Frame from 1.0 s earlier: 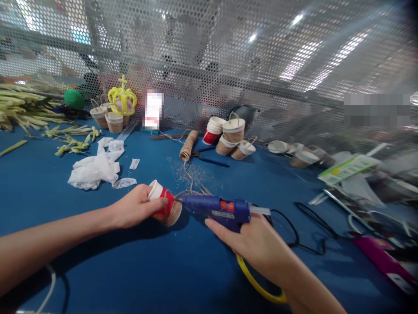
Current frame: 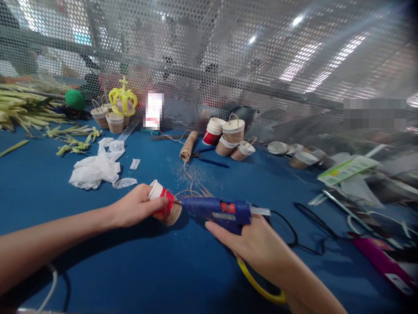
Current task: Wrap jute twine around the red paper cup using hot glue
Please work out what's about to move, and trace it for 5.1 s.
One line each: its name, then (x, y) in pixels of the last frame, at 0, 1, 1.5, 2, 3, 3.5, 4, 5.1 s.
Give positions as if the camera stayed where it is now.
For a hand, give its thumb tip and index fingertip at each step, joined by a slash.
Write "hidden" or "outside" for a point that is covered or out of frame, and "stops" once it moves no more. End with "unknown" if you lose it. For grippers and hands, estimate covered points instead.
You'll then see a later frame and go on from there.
blue hot glue gun: (219, 211) (214, 224) (215, 223) (217, 207) (214, 223) (217, 210) (216, 202) (224, 173)
left hand: (169, 200)/(164, 213) (168, 198)/(174, 207) (173, 200)/(177, 209) (168, 199)/(159, 211) (168, 199)/(175, 207) (169, 197)/(161, 210) (169, 199)/(158, 211) (168, 198)/(155, 212)
right hand: (207, 220)/(209, 229) (210, 234)/(201, 235) (208, 226)/(205, 235) (206, 215)/(204, 215) (206, 229)/(206, 237) (206, 219)/(203, 213) (206, 211)/(217, 228) (226, 174)/(225, 183)

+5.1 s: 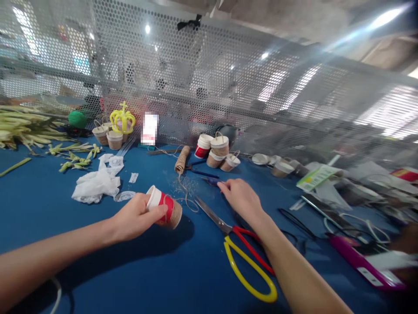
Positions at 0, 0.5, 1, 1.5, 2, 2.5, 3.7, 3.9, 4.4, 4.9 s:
red paper cup partly wrapped in twine: (165, 208) (173, 229) (172, 226) (174, 235) (176, 238) (173, 237) (177, 246) (174, 239) (172, 235) (170, 227)
blue hot glue gun: (214, 183) (228, 190) stops
jute twine strand: (165, 203) (183, 211) (173, 211) (177, 222) (180, 227) (177, 223) (182, 217) (181, 219) (174, 217) (175, 208)
left hand: (167, 206)/(155, 220) (175, 244)/(164, 260) (174, 226)/(159, 242) (173, 245)/(165, 260) (173, 258)/(171, 273) (173, 244)/(157, 254) (176, 258)/(163, 271) (175, 242)/(157, 252) (176, 234)/(163, 244) (172, 234)/(164, 248)
right hand: (216, 184)/(216, 192) (197, 174)/(179, 177) (200, 180)/(184, 188) (184, 190)/(161, 202) (181, 195)/(160, 226) (186, 200)/(178, 200) (196, 199)/(174, 198) (190, 209)/(181, 193) (179, 215)/(178, 215) (179, 203)/(168, 213)

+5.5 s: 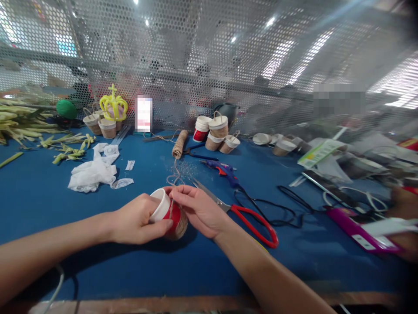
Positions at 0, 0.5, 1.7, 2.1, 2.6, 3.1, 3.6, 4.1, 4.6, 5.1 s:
red paper cup partly wrapped in twine: (170, 215) (165, 206) (165, 213) (167, 212) (167, 212) (163, 200) (161, 193) stops
jute twine strand: (172, 201) (178, 196) (179, 199) (179, 200) (178, 199) (178, 187) (173, 189) stops
left hand: (170, 223)/(156, 234) (169, 200)/(162, 210) (171, 203)/(165, 209) (171, 206)/(166, 215) (175, 211)/(169, 219) (167, 191)/(169, 198) (165, 182)/(173, 185) (166, 184)/(175, 186) (168, 186)/(175, 187) (166, 183)/(173, 187)
right hand: (172, 192)/(172, 193) (186, 179)/(185, 183) (184, 181)/(184, 187) (181, 183)/(182, 190) (176, 189)/(178, 195) (180, 182)/(179, 191) (171, 198)/(172, 184) stops

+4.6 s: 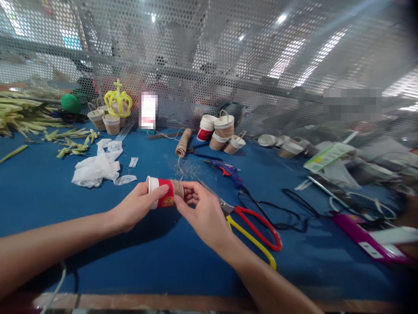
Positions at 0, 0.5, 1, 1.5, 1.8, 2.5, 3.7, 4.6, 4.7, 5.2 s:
blue hot glue gun: (230, 171) (230, 171) (230, 171) (230, 171) (230, 171) (230, 171) (227, 170) (205, 187) (206, 187) (203, 192)
jute twine strand: (178, 188) (177, 188) (181, 188) (173, 178) (167, 172) (160, 175) (152, 172) stops
left hand: (173, 185)/(179, 186) (170, 182)/(177, 186) (172, 194)/(179, 196) (171, 189)/(174, 191) (172, 195)/(173, 202) (174, 191)/(168, 203) (164, 182)/(159, 194) (162, 181)/(155, 192) (162, 181)/(157, 193) (163, 180)/(167, 193)
right hand: (177, 197)/(176, 187) (174, 198)/(175, 185) (187, 186)/(186, 180) (183, 193)/(176, 178) (180, 195)/(168, 184) (177, 200)/(167, 180) (228, 169)/(229, 167) (197, 195)/(201, 204) (197, 196)/(201, 206) (195, 201)/(201, 210)

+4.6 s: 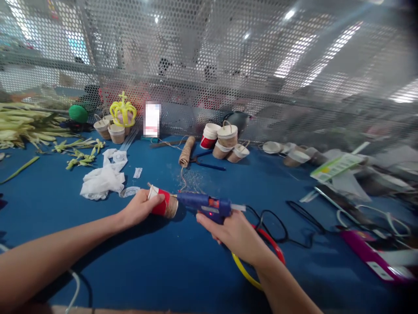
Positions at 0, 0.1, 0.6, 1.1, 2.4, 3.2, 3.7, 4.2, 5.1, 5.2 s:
blue hot glue gun: (206, 205) (208, 205) (205, 210) (205, 213) (206, 216) (204, 221) (207, 213) stops
left hand: (164, 196)/(158, 207) (164, 196)/(160, 207) (166, 196)/(169, 207) (166, 196)/(169, 208) (166, 197)/(168, 210) (166, 196)/(165, 209) (167, 200)/(164, 214) (167, 202)/(167, 213) (167, 201)/(164, 214) (166, 201)/(163, 215)
right hand: (199, 214)/(203, 222) (199, 215)/(203, 225) (197, 219)/(203, 228) (197, 218)/(199, 225) (200, 224)/(201, 228) (198, 228)/(205, 235) (203, 218)/(201, 226) (204, 219)/(204, 228) (200, 224)/(213, 234) (201, 222)/(212, 232)

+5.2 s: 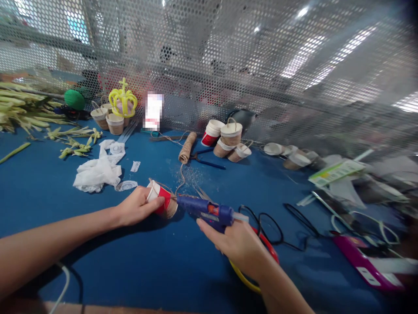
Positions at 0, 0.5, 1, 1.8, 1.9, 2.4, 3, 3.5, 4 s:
red paper cup partly wrapped in twine: (162, 201) (162, 201) (162, 200) (163, 202) (164, 202) (164, 202) (164, 205) (162, 215) (165, 214)
blue hot glue gun: (208, 210) (208, 212) (206, 216) (206, 207) (208, 203) (223, 175) (236, 190) stops
jute twine strand: (161, 185) (162, 185) (161, 185) (163, 185) (163, 185) (162, 186) (163, 188) (155, 194) (182, 201)
left hand: (164, 197)/(160, 211) (165, 198)/(164, 210) (165, 196)/(159, 210) (164, 202)/(156, 212) (164, 202)/(157, 211) (164, 201)/(155, 213) (165, 207)/(158, 216) (165, 218)/(160, 228) (170, 206)/(157, 215)
right hand: (199, 221)/(210, 232) (199, 223)/(209, 235) (199, 223)/(209, 236) (198, 215)/(205, 228) (198, 212)/(206, 226) (219, 178)/(224, 187) (180, 184)/(181, 191) (157, 194)/(159, 200) (186, 180)/(189, 186)

